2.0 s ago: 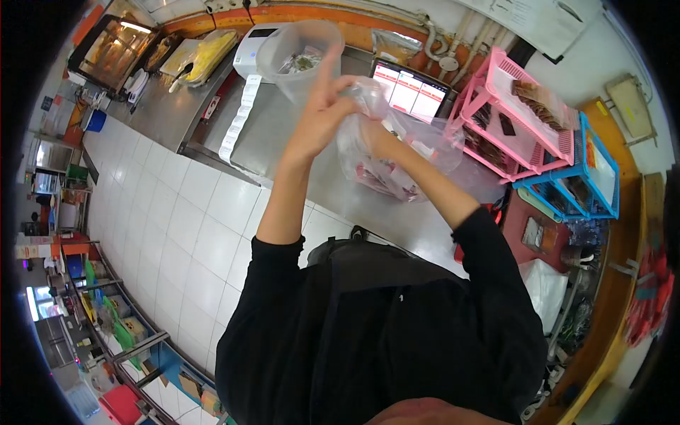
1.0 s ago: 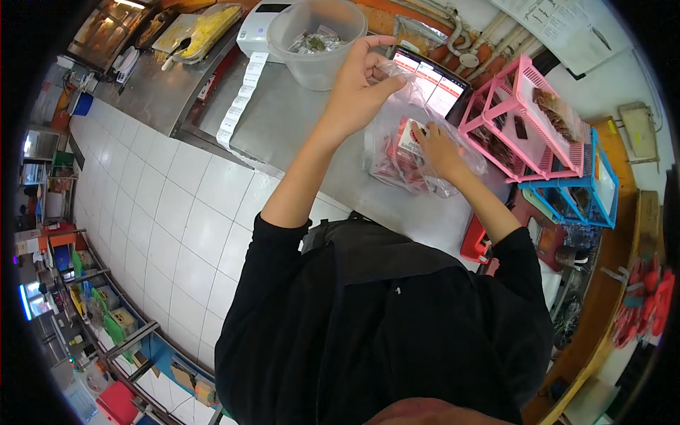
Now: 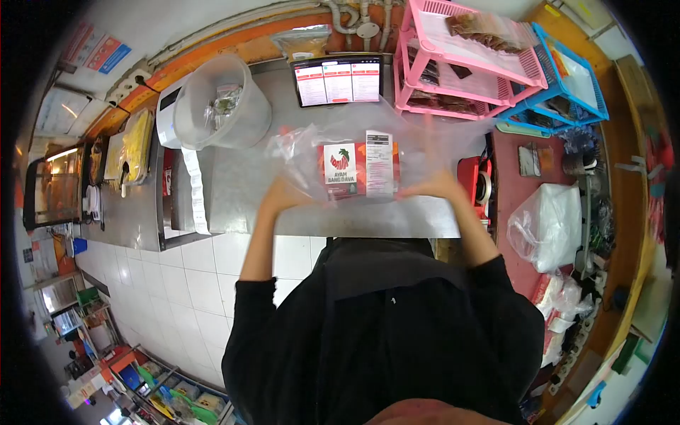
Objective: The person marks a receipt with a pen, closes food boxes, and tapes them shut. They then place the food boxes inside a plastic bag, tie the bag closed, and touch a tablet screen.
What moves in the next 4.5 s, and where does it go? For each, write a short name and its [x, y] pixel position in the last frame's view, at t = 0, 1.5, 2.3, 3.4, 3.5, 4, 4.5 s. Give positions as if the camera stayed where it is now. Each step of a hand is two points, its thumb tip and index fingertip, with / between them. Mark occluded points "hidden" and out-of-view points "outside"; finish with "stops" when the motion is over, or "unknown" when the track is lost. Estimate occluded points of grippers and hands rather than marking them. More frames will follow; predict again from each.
red food boxes with receipt: [359, 168] [417, 165] [600, 289] [422, 195] [427, 193] [469, 201] [406, 239]
clear plastic bag: [356, 161] [355, 120] [575, 224] [363, 194] [364, 191] [381, 195] [362, 208]
left hand: [320, 196]/[311, 168] [295, 98]/[288, 89] [604, 148]/[583, 118] [370, 174]/[350, 169] [372, 176]/[350, 168] [391, 195]/[389, 177] [361, 177]/[371, 166]
right hand: [399, 187]/[413, 130] [437, 214]/[479, 139] [533, 293]/[594, 268] [536, 157]/[535, 156] [540, 160]/[539, 159] [549, 162]/[548, 159] [388, 180]/[386, 176]

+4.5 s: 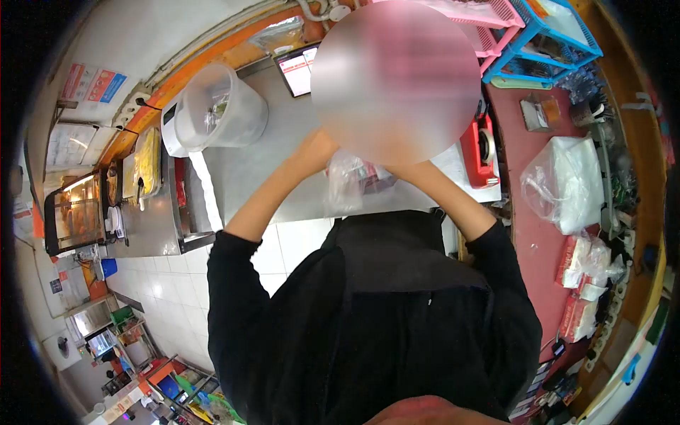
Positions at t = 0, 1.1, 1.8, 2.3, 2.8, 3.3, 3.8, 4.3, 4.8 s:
red food boxes with receipt: [372, 175] [372, 175] [372, 175] [372, 175] [347, 156] [353, 164] stops
clear plastic bag: [356, 178] [360, 147] [355, 146] [358, 145] [353, 144] [342, 174] stops
left hand: [345, 145]/[353, 133] [357, 143]/[362, 131] [353, 144]/[357, 136] [355, 142]/[355, 140] [346, 147]/[350, 142] [298, 185]/[277, 169] [306, 217]/[274, 198] stops
right hand: [374, 144]/[372, 142] [363, 148]/[358, 145] [359, 146]/[357, 141] [349, 159]/[350, 151] [386, 124]/[387, 124] [354, 76]/[342, 65] [365, 77]/[346, 66] [364, 80]/[346, 64] [363, 88]/[345, 63]

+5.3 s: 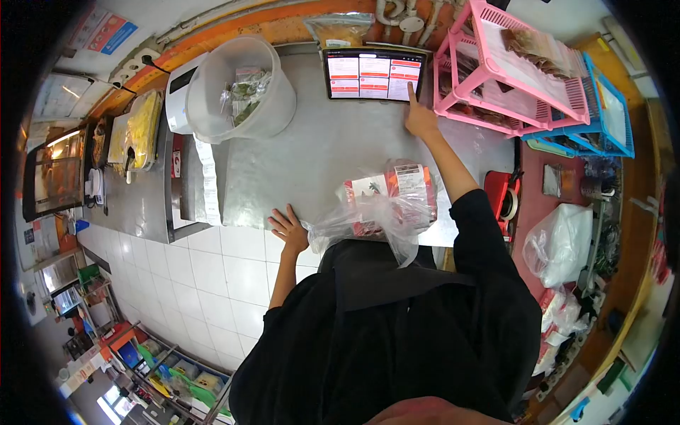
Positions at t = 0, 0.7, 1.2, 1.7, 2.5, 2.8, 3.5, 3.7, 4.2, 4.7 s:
left hand: [300, 226]/[285, 203] [307, 225]/[285, 203] [303, 227]/[286, 203] [306, 227]/[286, 203] [307, 227]/[286, 203] [313, 225]/[286, 204] [318, 215]/[285, 196] [324, 226]/[290, 200] [306, 210]/[288, 201] [316, 226]/[288, 202]
right hand: [409, 113]/[412, 81] [412, 121]/[412, 86] [411, 106]/[420, 78] [404, 124]/[409, 93] [405, 125]/[408, 88] [399, 123]/[412, 88] [228, 409]/[212, 398] [227, 409]/[211, 399] [234, 406]/[213, 398] [250, 404]/[223, 399]

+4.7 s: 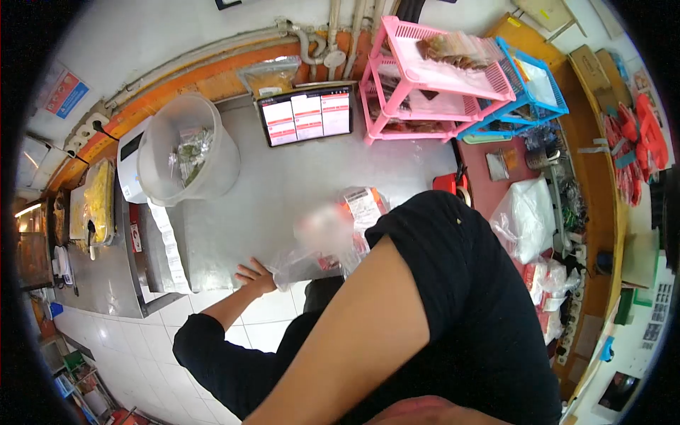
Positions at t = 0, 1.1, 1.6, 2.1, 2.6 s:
right hand: outside [339, 163]/[334, 140] [338, 160]/[341, 161] [319, 156]/[303, 135] [298, 152]/[284, 119]

